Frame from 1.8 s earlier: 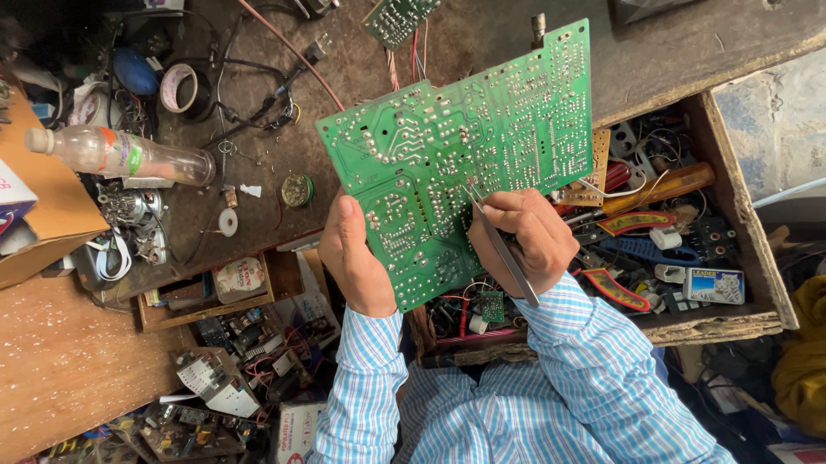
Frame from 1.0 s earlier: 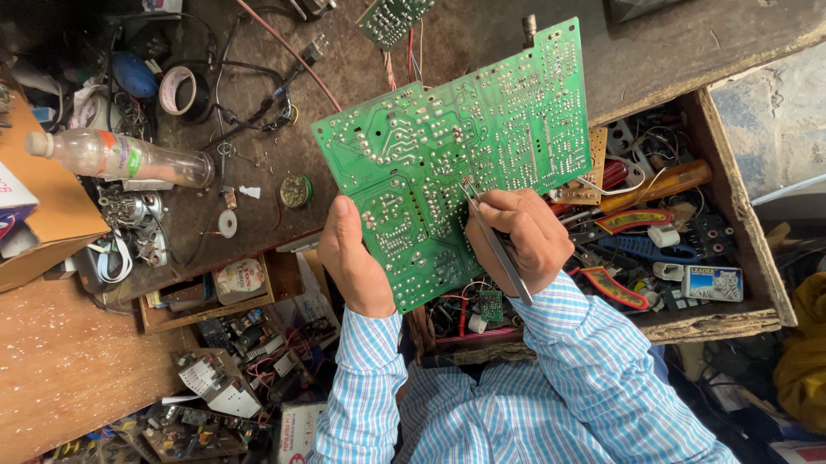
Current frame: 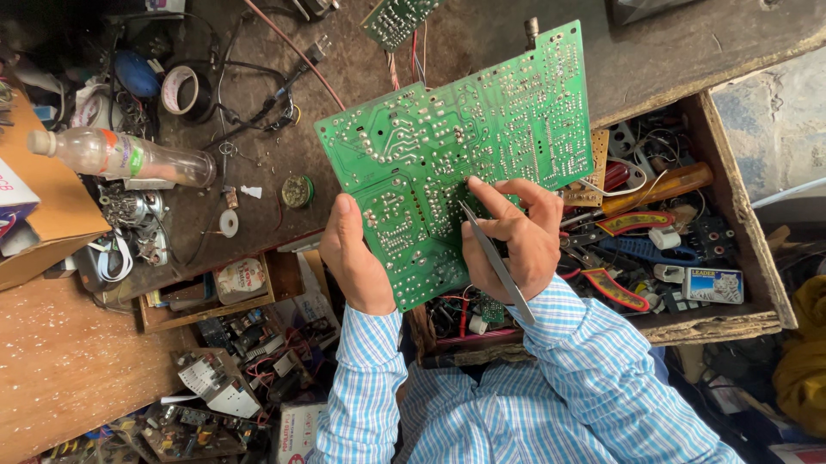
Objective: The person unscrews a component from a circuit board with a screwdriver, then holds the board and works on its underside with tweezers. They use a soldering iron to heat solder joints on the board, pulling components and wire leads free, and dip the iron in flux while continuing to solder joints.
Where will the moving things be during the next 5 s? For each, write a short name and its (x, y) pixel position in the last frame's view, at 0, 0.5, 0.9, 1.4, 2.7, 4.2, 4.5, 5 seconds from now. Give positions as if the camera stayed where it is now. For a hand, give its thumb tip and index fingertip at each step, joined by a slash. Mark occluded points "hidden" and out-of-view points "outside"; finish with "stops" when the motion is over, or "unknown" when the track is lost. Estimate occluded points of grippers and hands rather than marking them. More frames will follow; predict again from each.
large green circuit board: (457, 160) (455, 160) (455, 155) (465, 144) (492, 143) (488, 142) (488, 145) (467, 153)
metal tweezers: (498, 263) (492, 271) (477, 281) (482, 266) (492, 237) (610, 223) (577, 201) (557, 229)
left hand: (340, 200)/(373, 180) (337, 202)/(373, 181) (333, 191)/(371, 175) (339, 162)/(375, 154) (373, 171)/(390, 149) (370, 166)/(395, 152) (372, 168)/(392, 149) (351, 185)/(372, 162)
right hand: (471, 218)/(484, 222) (468, 225)/(477, 229) (445, 243)/(457, 238) (449, 236)/(458, 225) (491, 230)/(487, 158) (663, 224)/(608, 211) (549, 190)/(562, 175) (527, 212)/(552, 199)

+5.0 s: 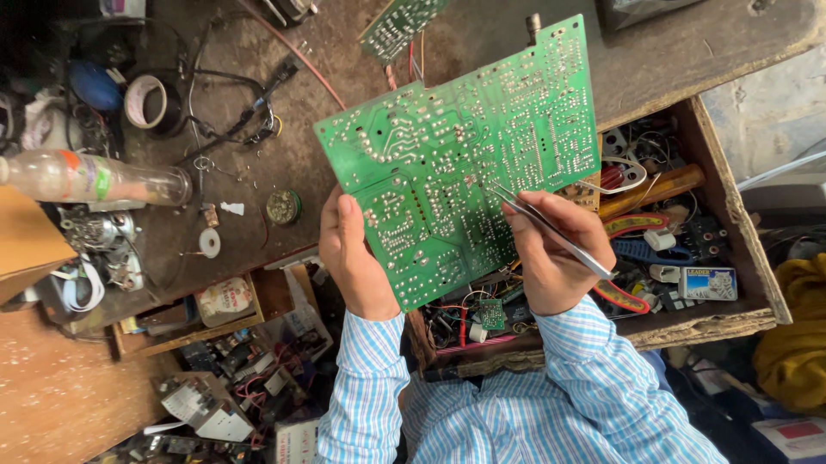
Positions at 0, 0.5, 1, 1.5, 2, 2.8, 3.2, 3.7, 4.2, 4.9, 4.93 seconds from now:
large green circuit board: (460, 160) (468, 164) (461, 168) (462, 169) (462, 170) (463, 169) (461, 169) (461, 174) (462, 173) (493, 114) (496, 110)
metal tweezers: (552, 232) (514, 267) (498, 258) (497, 256) (500, 257) (498, 264) (497, 265) (499, 268) (498, 270) (696, 250) (694, 246)
left hand: (342, 199)/(361, 172) (327, 209)/(339, 179) (324, 219)/(328, 185) (324, 222)/(330, 190) (323, 225)/(330, 191) (321, 221)/(338, 192) (320, 223)/(331, 191) (319, 224)/(332, 194) (317, 221)/(335, 194) (395, 109)/(415, 113) (401, 106)/(423, 114)
right hand: (521, 216)/(545, 202) (481, 241)/(509, 243) (471, 230)/(499, 239) (468, 228)/(499, 238) (468, 228)/(503, 240) (470, 234)/(501, 246) (471, 231)/(499, 246) (475, 234)/(503, 251) (475, 235)/(503, 255) (655, 251)/(670, 216) (657, 249)/(673, 213)

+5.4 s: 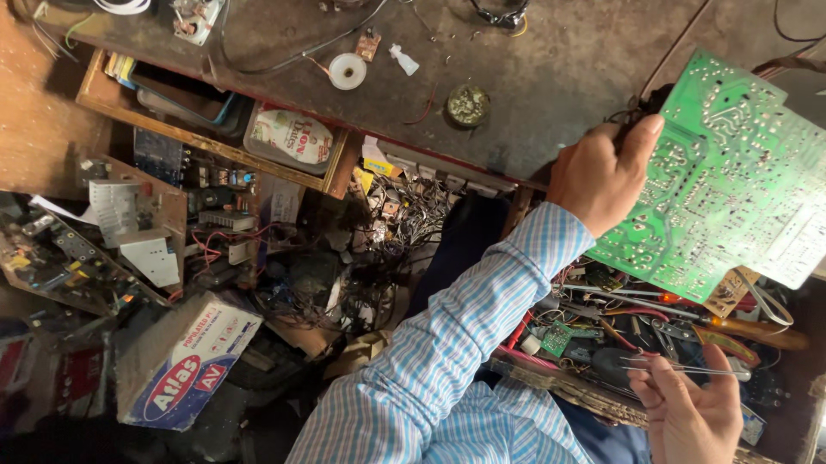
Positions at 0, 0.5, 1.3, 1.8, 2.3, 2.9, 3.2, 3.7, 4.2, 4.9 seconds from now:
metal tweezers: (684, 369) (695, 372) (673, 378) (660, 374) outside hidden hidden hidden hidden hidden
wooden drawer full of tools: (645, 338) (645, 338) (645, 338) (645, 338) (645, 338) (654, 294) (664, 298) stops
left hand: (656, 119)/(636, 156) (655, 138)/(635, 149) outside unknown
right hand: (664, 357)/(705, 337) (676, 352)/(788, 360) (631, 361)/(735, 364) (611, 376)/(699, 369) (566, 423)/(586, 443) (588, 301)/(613, 325) (597, 309)/(619, 315) (618, 332)/(633, 328) (602, 249)/(617, 249) (588, 266)/(584, 269)

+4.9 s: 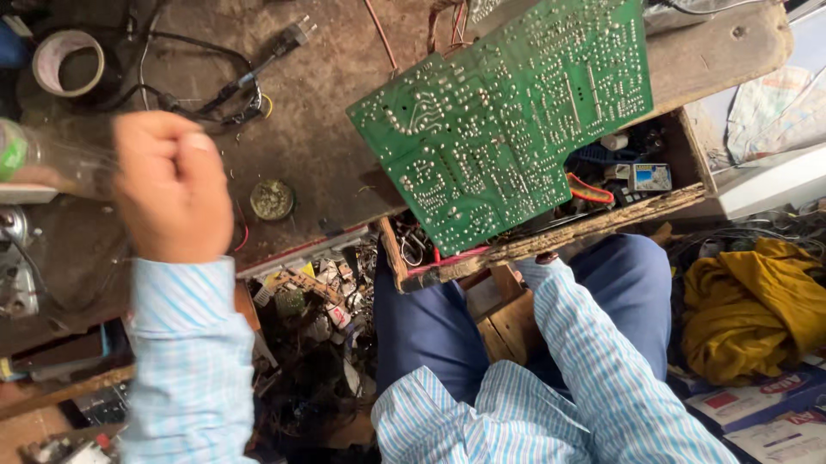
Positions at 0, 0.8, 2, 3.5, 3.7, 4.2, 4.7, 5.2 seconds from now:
yellow-handled soldering iron: hidden (662, 245) (639, 225) (664, 109) (659, 108) (654, 106) (654, 106) (683, 101)
short piece of solder wire: hidden (270, 175) (485, 156) (501, 110) stops
left hand: (186, 129)/(187, 127) (259, 174)/(261, 172) (471, 173)/(465, 170) (485, 102)/(481, 100) (481, 99)/(480, 97) (487, 94)/(481, 96) (493, 94)/(484, 91) (484, 90)/(481, 97)
right hand: (515, 203)/(514, 207) (663, 245)/(639, 245) (639, 256)/(671, 229) (717, 143)/(727, 111) (714, 140)/(724, 109) (702, 136)/(715, 104) (708, 135)/(715, 104) (712, 137)/(727, 108)

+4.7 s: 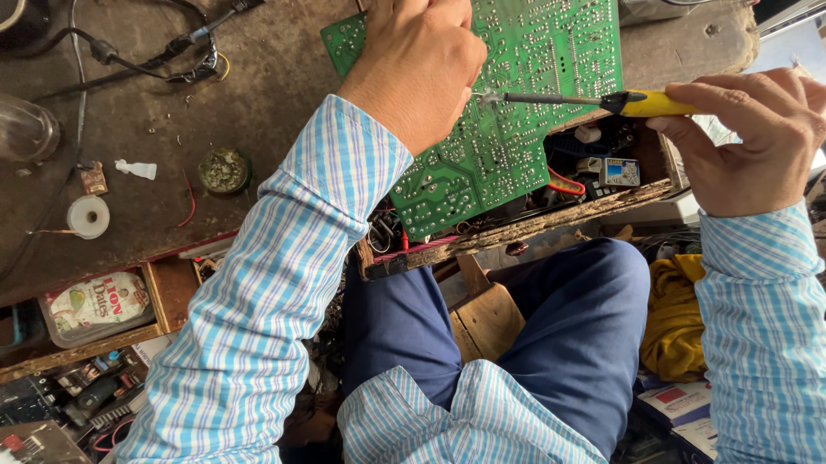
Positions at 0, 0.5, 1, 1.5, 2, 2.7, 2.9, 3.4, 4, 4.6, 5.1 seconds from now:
yellow-handled soldering iron: (626, 103) (654, 98) (628, 142) (614, 141) (613, 141) (646, 134) (633, 136) (620, 133) stops
left hand: (470, 78)/(462, 74) (462, 73)/(458, 80) (461, 82)/(462, 84) (463, 83)/(459, 75) (463, 83)/(460, 76) (461, 76)/(456, 86) (468, 87)/(459, 83) (467, 90)/(457, 85) (469, 92)/(455, 84) stops
right hand: (674, 135)/(683, 104) (679, 136)/(694, 108) (661, 172)/(680, 150) (647, 166)/(664, 146) (646, 167)/(663, 148) (679, 172)/(696, 146) (673, 168)/(688, 141) (658, 163)/(674, 136) stops

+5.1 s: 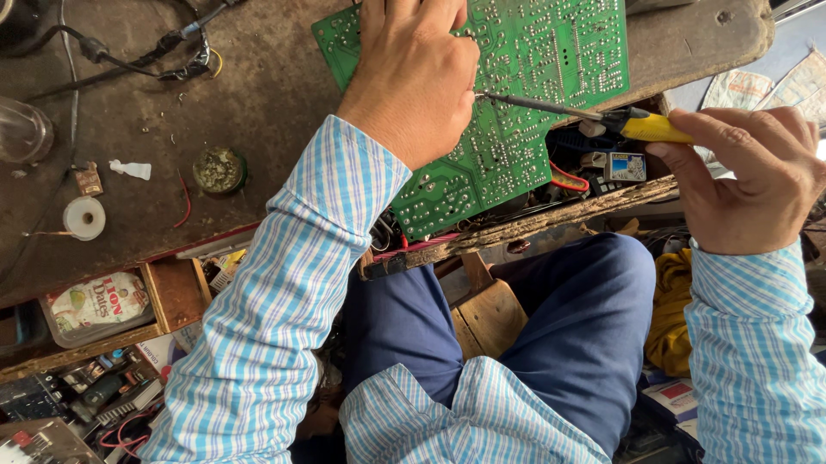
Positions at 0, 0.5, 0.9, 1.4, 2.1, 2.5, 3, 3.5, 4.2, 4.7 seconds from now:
yellow-handled soldering iron: (625, 124) (667, 114) (637, 114) (629, 114) (628, 113) (629, 116) (692, 154) (696, 199) (602, 179) (571, 234)
short piece of solder wire: (478, 95) (481, 94) (480, 96) (483, 94) (483, 95) (482, 93) hidden hidden (507, 235) (458, 126)
left hand: (470, 89)/(457, 79) (482, 89)/(458, 83) (471, 84)/(452, 76) (471, 83)/(453, 76) (476, 86)/(456, 74) (468, 78)/(452, 78) (456, 95)/(440, 101) (419, 69)/(409, 69) (495, 237)/(489, 225) (442, 130)/(428, 129)
right hand: (665, 156)/(682, 126) (695, 151)/(713, 123) (693, 149)/(707, 121) (684, 144)/(695, 115) (684, 148)/(695, 119) (678, 140)/(696, 117) (714, 189)/(744, 176) (658, 229)/(667, 213) (527, 223)/(554, 205) (569, 269)/(593, 247)

